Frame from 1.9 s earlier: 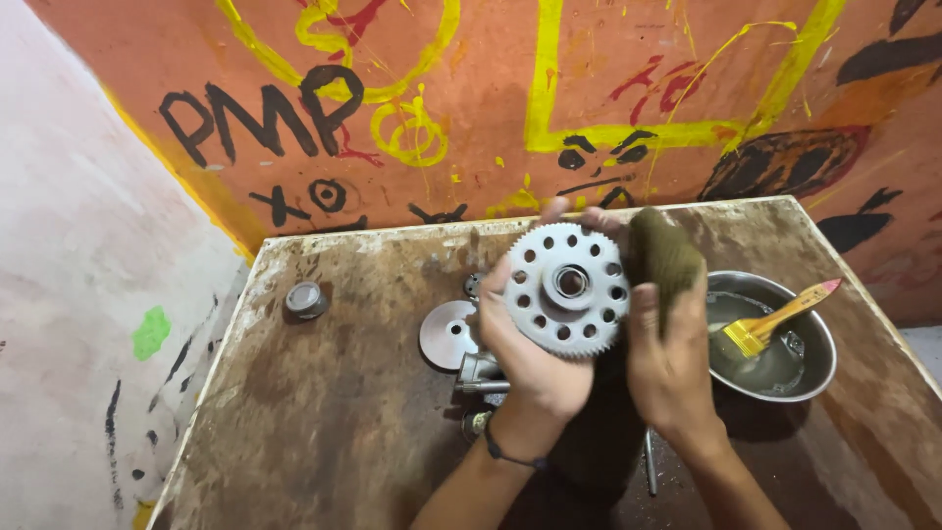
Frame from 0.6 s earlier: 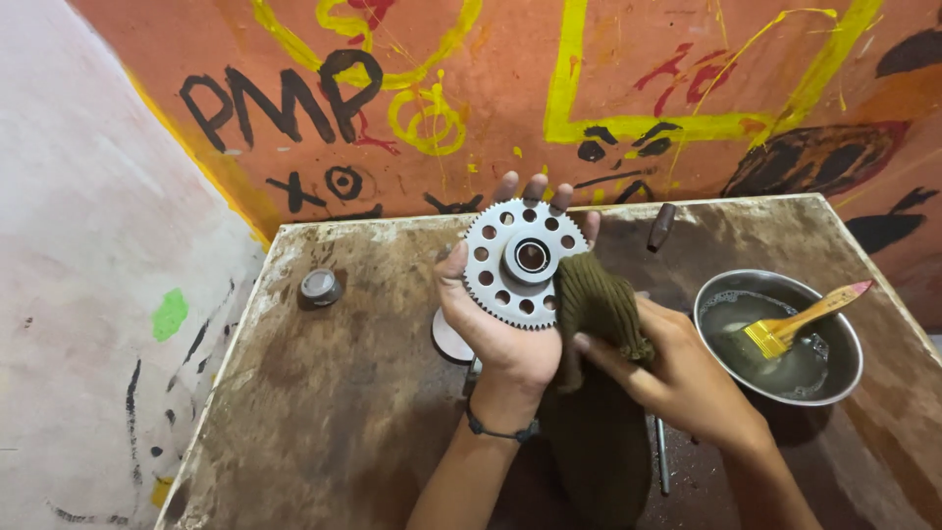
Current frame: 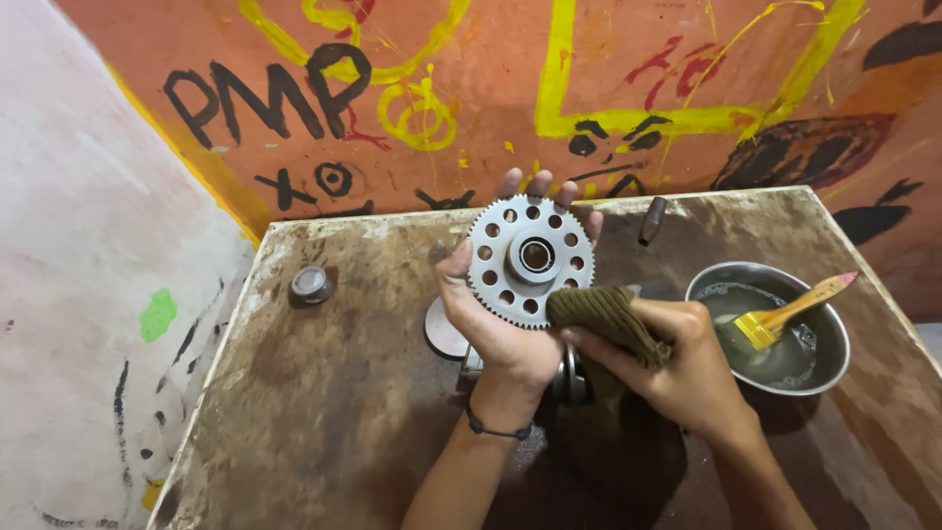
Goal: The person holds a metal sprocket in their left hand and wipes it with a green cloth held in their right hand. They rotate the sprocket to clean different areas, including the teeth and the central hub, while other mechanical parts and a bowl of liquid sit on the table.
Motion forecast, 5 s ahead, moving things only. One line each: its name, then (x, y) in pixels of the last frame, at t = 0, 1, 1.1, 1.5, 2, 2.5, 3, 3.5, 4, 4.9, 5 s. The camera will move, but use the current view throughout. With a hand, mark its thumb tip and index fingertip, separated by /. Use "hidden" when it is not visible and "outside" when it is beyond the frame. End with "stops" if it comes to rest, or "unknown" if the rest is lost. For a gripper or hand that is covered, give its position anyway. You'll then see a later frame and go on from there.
metal sprocket with holes: (530, 261) (536, 266) (537, 267) (540, 263) (542, 269) (552, 271) (557, 273) (545, 272) (543, 268) (594, 272) (592, 274)
olive green knit cloth: (612, 383) (622, 384) (616, 387) (622, 383) (615, 385) (621, 384) (602, 386) (621, 370) (611, 378) (627, 378) (639, 374)
left hand: (466, 242)/(514, 170) (466, 242)/(524, 173) (469, 243)/(527, 175) (465, 232)/(528, 166) (467, 235)/(535, 171) (472, 237)/(549, 178) (480, 242)/(553, 178) (492, 250)/(539, 169) (466, 234)/(526, 169) (582, 275)/(628, 177) (572, 291)/(623, 182)
right hand: (576, 346)/(577, 315) (611, 339)/(601, 311) (608, 346)/(602, 322) (604, 355)/(600, 325) (587, 355)/(585, 321) (603, 335)/(598, 312) (604, 379)/(601, 349) (607, 348)/(626, 344) (591, 372)/(611, 355) (614, 352)/(603, 326) (639, 342)/(616, 309)

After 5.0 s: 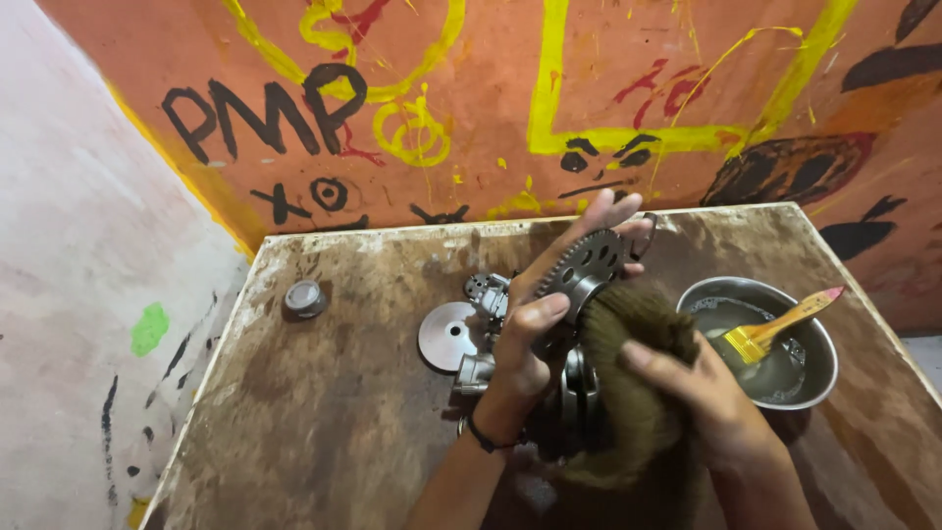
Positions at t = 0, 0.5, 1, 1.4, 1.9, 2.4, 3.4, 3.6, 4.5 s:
metal sprocket with holes: (580, 283) (587, 291) (577, 290) (562, 289) (579, 292) (577, 284) (551, 278) (526, 278) (541, 283)
olive green knit cloth: (630, 383) (619, 368) (640, 382) (609, 378) (623, 382) (611, 377) (603, 383) (596, 394) (622, 390)
left hand: (560, 299)/(609, 193) (572, 253)/(629, 223) (529, 257)/(627, 210) (492, 250)/(590, 196) (522, 245)/(627, 205) (483, 241)/(610, 196) (454, 246)/(561, 181) (432, 248)/(533, 177) (451, 245)/(550, 181)
right hand: (629, 350)/(606, 318) (608, 360)/(639, 356) (627, 335)/(649, 302) (597, 372)/(620, 368) (607, 371)/(626, 357) (622, 382)/(637, 371) (583, 386)/(585, 347) (592, 395)/(602, 364) (613, 362)/(615, 331)

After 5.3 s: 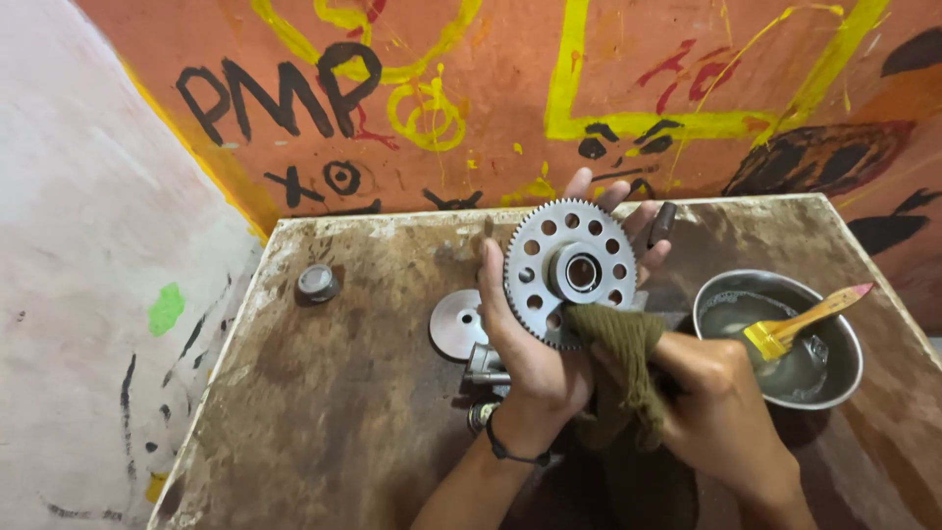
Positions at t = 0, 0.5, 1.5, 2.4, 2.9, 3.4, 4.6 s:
metal sprocket with holes: (571, 272) (574, 272) (608, 278) (566, 267) (565, 272) (565, 269) (576, 267)
olive green knit cloth: (626, 390) (610, 396) (607, 377) (599, 406) (609, 415) (620, 420) (664, 373)
left hand: (480, 237)/(581, 169) (473, 230)/(602, 162) (543, 230)/(644, 196) (486, 233)/(577, 162) (484, 239)/(584, 170) (486, 238)/(583, 171) (496, 238)/(582, 164)
right hand: (620, 375)/(615, 345) (633, 406)/(614, 367) (616, 385)/(620, 355) (621, 417)/(634, 400) (631, 402)/(631, 383) (637, 398)/(631, 383) (665, 323)/(669, 309)

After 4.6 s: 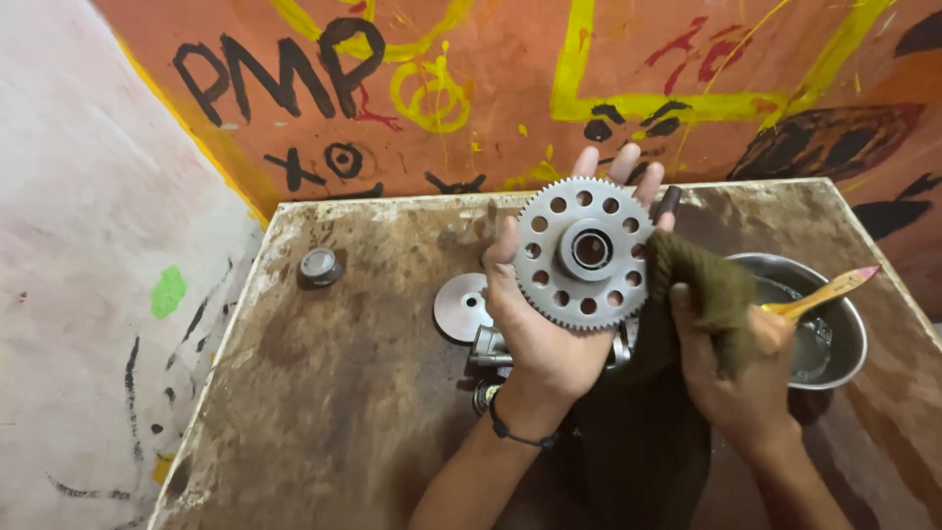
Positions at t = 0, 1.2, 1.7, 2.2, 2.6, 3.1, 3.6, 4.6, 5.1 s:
metal sprocket with holes: (584, 252) (701, 206) (627, 215) (632, 265) (620, 237) (760, 210) (607, 244) (615, 271) (659, 235)
olive green knit cloth: (670, 361) (616, 293) (610, 277) (618, 340) (585, 314) (617, 316) (645, 320) (645, 351) (656, 331)
left hand: (504, 221)/(591, 145) (535, 274)/(553, 251) (567, 228)/(580, 241) (603, 320)/(598, 280) (573, 290)/(565, 263) (531, 260)/(558, 231) (515, 225)/(577, 169) (528, 204)/(585, 134) (599, 261)/(615, 185)
right hand: (672, 310)/(676, 296) (772, 204)/(746, 202) (694, 291)/(722, 259) (721, 262)/(707, 249) (655, 273)/(654, 265) (839, 215)/(813, 212) (674, 222)/(659, 232) (669, 224)/(656, 233) (730, 199)/(709, 218)

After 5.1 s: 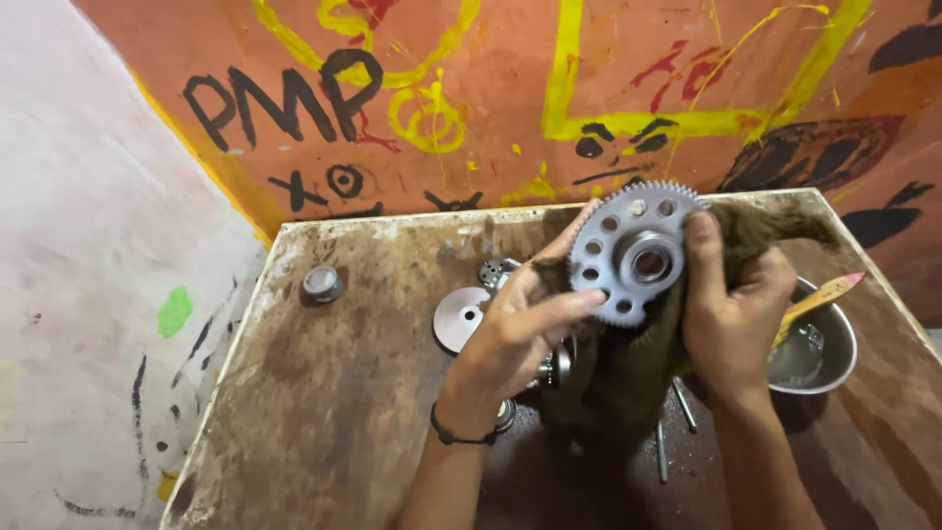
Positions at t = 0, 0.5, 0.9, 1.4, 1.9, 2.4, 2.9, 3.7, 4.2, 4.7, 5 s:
metal sprocket with holes: (637, 253) (588, 235) (604, 268) (560, 259) (564, 277) (548, 301) (563, 303) (565, 275) (545, 271) (533, 285) (535, 290)
olive green knit cloth: (640, 346) (646, 320) (625, 359) (606, 363) (603, 363) (642, 375) (646, 378) (618, 391) (610, 389) (590, 405) (605, 404)
left hand: (579, 280)/(594, 207) (543, 237)/(559, 227) (576, 253)/(576, 276) (523, 243)/(563, 189) (505, 236)/(572, 197) (495, 235)/(582, 223) (512, 237)/(592, 230) (493, 239)/(552, 205) (444, 251)/(510, 186) (459, 263)/(533, 192) (445, 258)/(528, 191)
right hand: (703, 217)/(686, 236) (721, 286)/(691, 250) (678, 249)/(673, 260) (665, 251)/(670, 225) (640, 309)/(608, 262) (692, 343)/(669, 303) (681, 358)/(657, 315) (640, 370)/(634, 352) (631, 353)/(608, 318) (603, 377)/(588, 342) (619, 377)/(601, 341)

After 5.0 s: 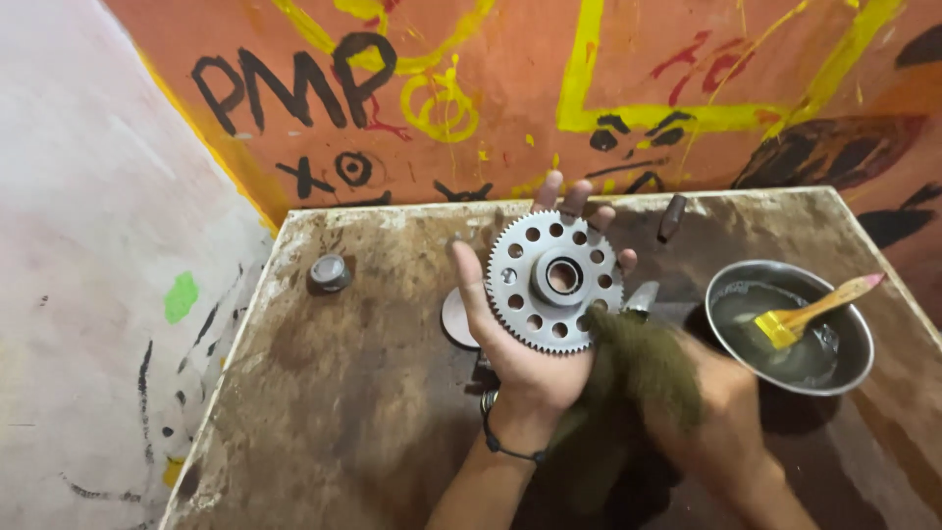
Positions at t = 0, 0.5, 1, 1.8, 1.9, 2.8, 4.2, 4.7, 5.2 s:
metal sprocket with holes: (555, 280) (554, 280) (557, 283) (561, 289) (558, 283) (552, 286) (596, 278) (580, 271) (565, 279)
olive green knit cloth: (621, 397) (598, 410) (599, 416) (594, 425) (607, 397) (618, 400) (666, 354) (658, 332) (661, 370)
left hand: (463, 245)/(550, 178) (473, 245)/(554, 171) (474, 241)/(558, 170) (485, 246)/(565, 170) (483, 245)/(562, 168) (476, 246)/(560, 168) (483, 228)/(599, 172) (488, 237)/(592, 187) (490, 248)/(567, 184)
right hand: (635, 370)/(618, 334) (618, 383)/(603, 349) (621, 394)/(605, 351) (608, 405)/(597, 372) (617, 388)/(601, 352) (639, 378)/(634, 348) (682, 311)/(681, 281) (667, 285)/(661, 255) (648, 352)/(641, 310)

